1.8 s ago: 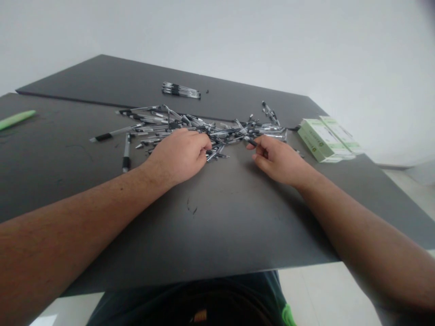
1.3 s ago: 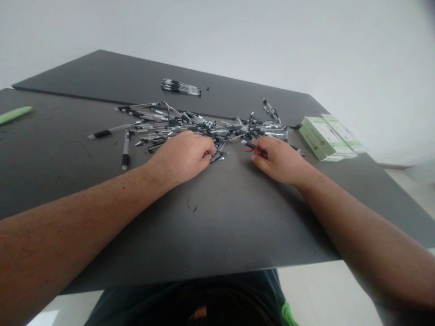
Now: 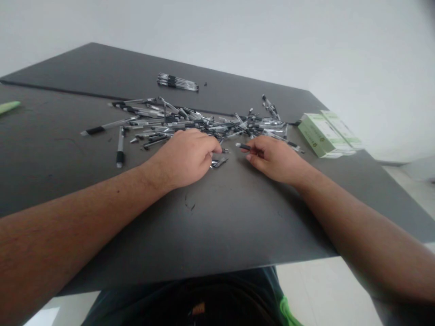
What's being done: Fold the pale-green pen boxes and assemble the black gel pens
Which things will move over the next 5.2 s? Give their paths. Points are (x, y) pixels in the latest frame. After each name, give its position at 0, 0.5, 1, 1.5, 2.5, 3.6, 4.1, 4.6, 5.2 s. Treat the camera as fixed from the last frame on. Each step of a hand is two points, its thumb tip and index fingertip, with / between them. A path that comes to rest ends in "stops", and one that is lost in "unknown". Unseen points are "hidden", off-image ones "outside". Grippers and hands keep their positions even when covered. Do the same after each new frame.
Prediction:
thin gel ink refill: (222, 152) (223, 151) (224, 152) (225, 152) (222, 149) (200, 116) (198, 117) (214, 139) hidden
left hand: (207, 153)/(217, 154) (205, 153)/(214, 156) (207, 155)/(217, 158) (209, 157)/(219, 161) (216, 145)/(216, 147) (197, 112)/(190, 112) (197, 112)/(191, 113) (220, 144)/(218, 140) (207, 147)/(213, 142)
right hand: (249, 157)/(244, 154) (249, 157)/(246, 155) (249, 157)/(245, 154) (242, 155)/(241, 156) (242, 154)/(242, 145) (253, 147)/(246, 147) (252, 148)/(245, 148) (249, 151)/(243, 151) (245, 153)/(241, 155)

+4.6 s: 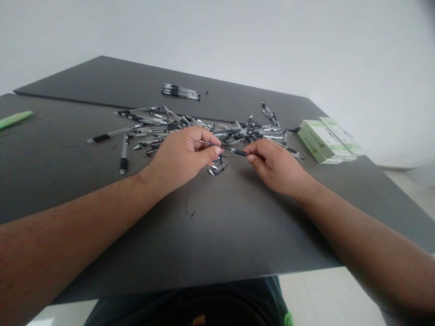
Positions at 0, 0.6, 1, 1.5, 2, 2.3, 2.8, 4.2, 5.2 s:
clear gel pen barrel with black grip: (242, 153) (242, 157) (242, 154) (241, 155) (241, 156) (242, 156) (242, 157) (238, 161) (238, 163)
silver cone pen tip: hidden hidden hidden hidden (215, 167) (224, 152) (223, 151) (226, 159) (226, 161)
left hand: (221, 151)/(218, 147) (207, 154)/(214, 148) (204, 169)/(212, 174) (209, 171)/(209, 176) (213, 160)/(214, 163) (212, 152)/(221, 153) (218, 150)/(218, 151) (220, 158)/(221, 159) (221, 161)/(223, 162)
right hand: (249, 157)/(243, 158) (245, 160)/(241, 161) (247, 159)/(243, 160) (247, 160)/(242, 160) (247, 160)/(241, 161) (247, 161)/(241, 161) (247, 161)/(242, 162) (245, 166)/(238, 166) (244, 168)/(243, 170)

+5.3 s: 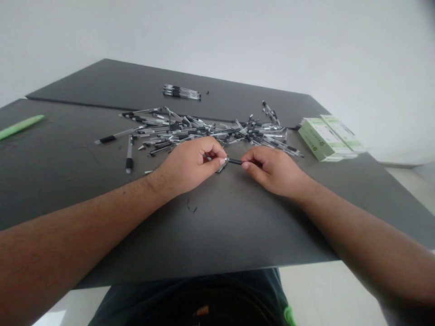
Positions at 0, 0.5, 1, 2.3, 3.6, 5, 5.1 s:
clear gel pen barrel with black grip: (238, 162) (240, 161) (239, 162) (240, 163) (239, 162) (247, 151) (247, 152)
silver cone pen tip: (226, 159) (227, 159) (227, 160) (227, 160) (227, 160) (234, 146) (235, 149)
clear pen cap with black clip: hidden hidden hidden hidden (222, 167) (223, 157) (222, 154)
left hand: (220, 159)/(223, 160) (220, 159)/(222, 160) (221, 160)/(223, 161) (222, 161)/(225, 161) (221, 160)/(222, 163) (217, 160)/(222, 154) (216, 157)/(219, 148)
right hand: (244, 165)/(242, 167) (244, 168)/(246, 166) (243, 168)/(246, 168) (245, 169)/(245, 168) (243, 168)/(244, 169) (251, 157)/(252, 158) (252, 157)/(252, 158)

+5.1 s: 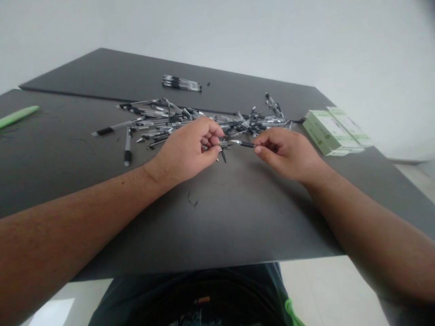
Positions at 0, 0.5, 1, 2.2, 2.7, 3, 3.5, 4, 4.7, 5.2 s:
clear gel pen barrel with black grip: (249, 145) (246, 150) (246, 152) (249, 154) (249, 154) (251, 154) (247, 155) (248, 126) (179, 91) (179, 86)
clear pen cap with black clip: (223, 147) (229, 149) (230, 151) (232, 154) (234, 153) (233, 154) (235, 153) (248, 126) (176, 93) (175, 88)
left hand: (216, 150)/(220, 141) (217, 151)/(222, 146) (221, 151)/(224, 148) (223, 155)/(220, 161) (227, 155)/(221, 160) (237, 157)/(225, 158) (235, 154)/(225, 159) (234, 177)/(231, 177) (236, 182)/(228, 184) (236, 183)/(230, 184)
right hand: (254, 150)/(254, 151) (252, 155)/(251, 155) (252, 156)/(250, 157) (254, 158)/(254, 161) (254, 158)/(255, 161) (254, 158)/(254, 162) (252, 159)/(254, 163) (260, 131)/(256, 133) (190, 96)/(189, 95) (191, 88)/(191, 88)

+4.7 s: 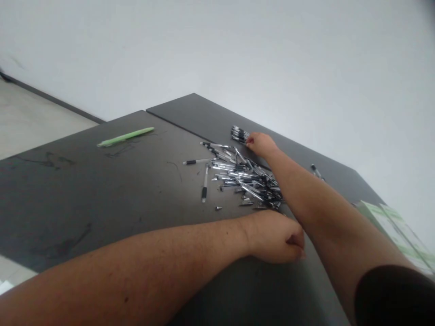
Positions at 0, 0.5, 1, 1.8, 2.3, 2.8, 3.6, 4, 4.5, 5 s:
clear gel pen barrel with black grip: hidden hidden hidden hidden hidden (314, 212) (302, 214) (321, 204) (324, 211) (319, 212)
left hand: (304, 260)/(293, 258) (302, 261)/(292, 257) (296, 254)/(295, 251) (293, 249)/(288, 244) (295, 249)/(288, 245) (295, 248)/(289, 245) (293, 248)/(289, 244) (294, 221)/(288, 219) (272, 177)/(269, 176) (269, 200)/(266, 196)
right hand: (250, 145)/(248, 144) (254, 141)/(253, 141) (312, 197)/(309, 198) (317, 213)/(310, 197) (334, 221)/(324, 217) (321, 216)/(315, 213) (311, 218)/(308, 218) (325, 213)/(314, 201) (333, 215)/(329, 210) (330, 214)/(326, 213)

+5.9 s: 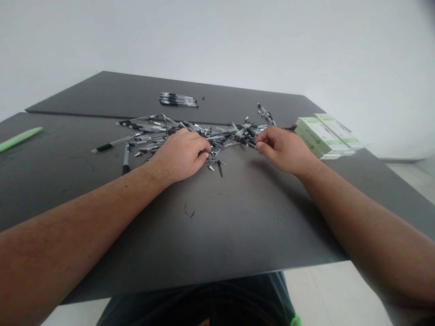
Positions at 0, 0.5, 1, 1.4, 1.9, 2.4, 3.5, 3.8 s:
left hand: (208, 154)/(207, 154) (208, 157)/(207, 162) (208, 158)/(209, 161) (208, 159)/(210, 161) (210, 160)/(211, 162) (209, 161)/(210, 163) (202, 152)/(197, 159) (202, 154)/(200, 158)

